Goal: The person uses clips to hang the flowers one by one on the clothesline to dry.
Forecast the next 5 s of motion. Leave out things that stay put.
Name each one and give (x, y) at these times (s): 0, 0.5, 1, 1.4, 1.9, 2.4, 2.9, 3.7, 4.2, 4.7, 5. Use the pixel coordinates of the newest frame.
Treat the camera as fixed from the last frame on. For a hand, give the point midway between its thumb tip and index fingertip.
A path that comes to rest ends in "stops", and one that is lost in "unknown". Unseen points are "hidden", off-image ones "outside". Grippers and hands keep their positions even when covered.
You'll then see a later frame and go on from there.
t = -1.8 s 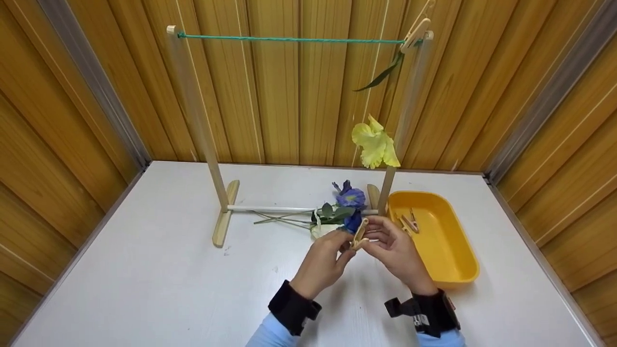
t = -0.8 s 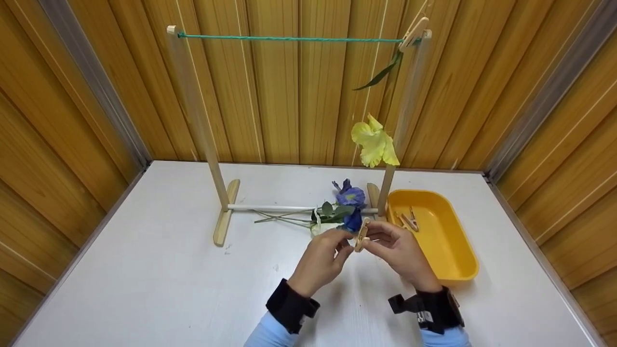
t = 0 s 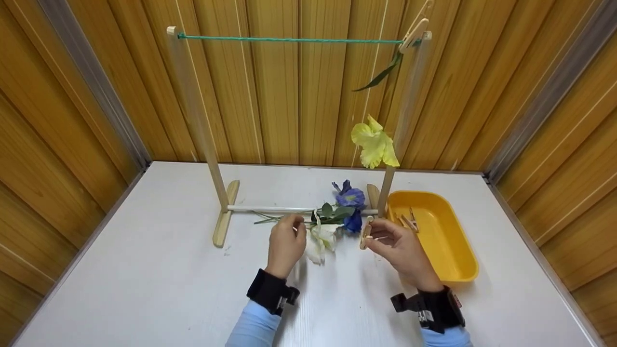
white iris flower with stem: (320, 234) (320, 234) (321, 233) (322, 236) (329, 253) (341, 260) (343, 260) (343, 260) (351, 270) (361, 266) (361, 266)
left hand: (308, 226) (302, 224) (300, 231) (299, 234) (307, 248) (321, 259) (309, 251) (296, 252) (301, 259) (308, 265) (305, 265)

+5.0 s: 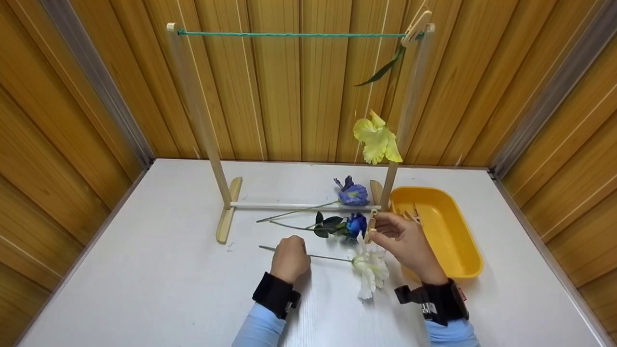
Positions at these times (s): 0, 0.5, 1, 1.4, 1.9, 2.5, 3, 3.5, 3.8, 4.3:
white iris flower with stem: (362, 262) (360, 262) (350, 247) (344, 245) (334, 243) (323, 243) (317, 231) (319, 211) (319, 202) (321, 189)
beige clip with hook: (370, 227) (372, 227) (372, 227) (371, 227) (372, 226) (372, 219) (375, 198) (379, 175) (379, 160) (380, 134)
left hand: (308, 261) (311, 245) (314, 222) (313, 217) (310, 217) (316, 199) (322, 186) (331, 167) (335, 159) (339, 144)
right hand: (374, 230) (376, 229) (377, 228) (376, 229) (376, 229) (378, 220) (381, 200) (385, 177) (385, 163) (385, 137)

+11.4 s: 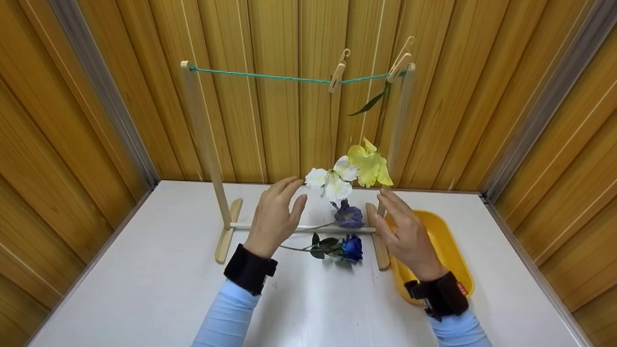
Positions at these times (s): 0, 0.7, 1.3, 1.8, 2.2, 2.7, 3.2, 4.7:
beige clip with hook: hidden hidden hidden hidden hidden (400, 245) (400, 245) (392, 227)
left hand: (309, 191) (308, 234) (323, 245) (339, 254) (363, 257) (385, 259) (390, 262) (372, 255)
right hand: (382, 209) (375, 240) (375, 246) (380, 247) (388, 245) (405, 234) (404, 245) (397, 238)

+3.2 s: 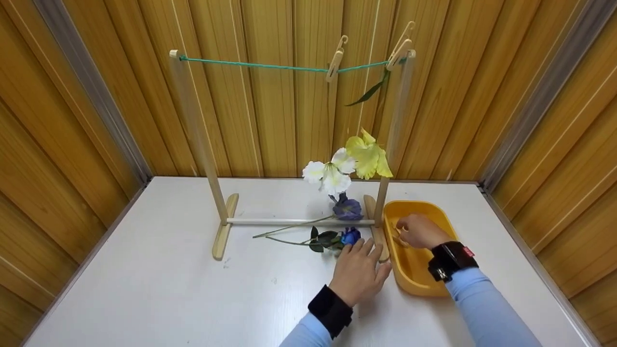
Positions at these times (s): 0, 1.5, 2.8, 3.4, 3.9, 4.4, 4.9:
beige clip with hook: (400, 237) (391, 219) (353, 238) (356, 241) (357, 246) (359, 247) (364, 244)
left hand: (390, 255) (372, 248) (359, 249) (358, 256) (361, 260) (346, 250) (317, 250)
right hand: (404, 237) (396, 230) (358, 245) (360, 247) (360, 252) (363, 250) (367, 247)

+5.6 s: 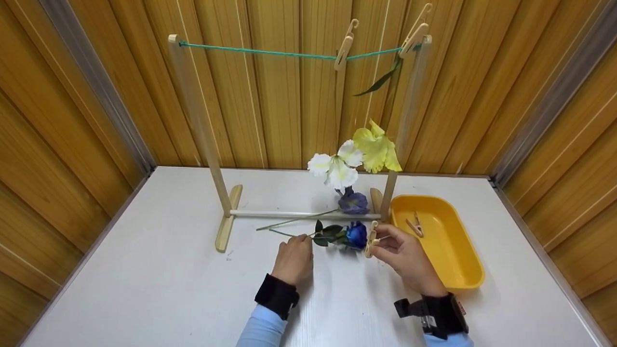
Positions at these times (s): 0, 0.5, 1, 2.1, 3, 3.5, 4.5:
blue rose with green leaves: (335, 235) (336, 242) (339, 252) (338, 255) (341, 269) (341, 270) (327, 265)
left hand: (314, 253) (315, 258) (316, 266) (315, 263) (314, 265) (315, 266) (307, 248)

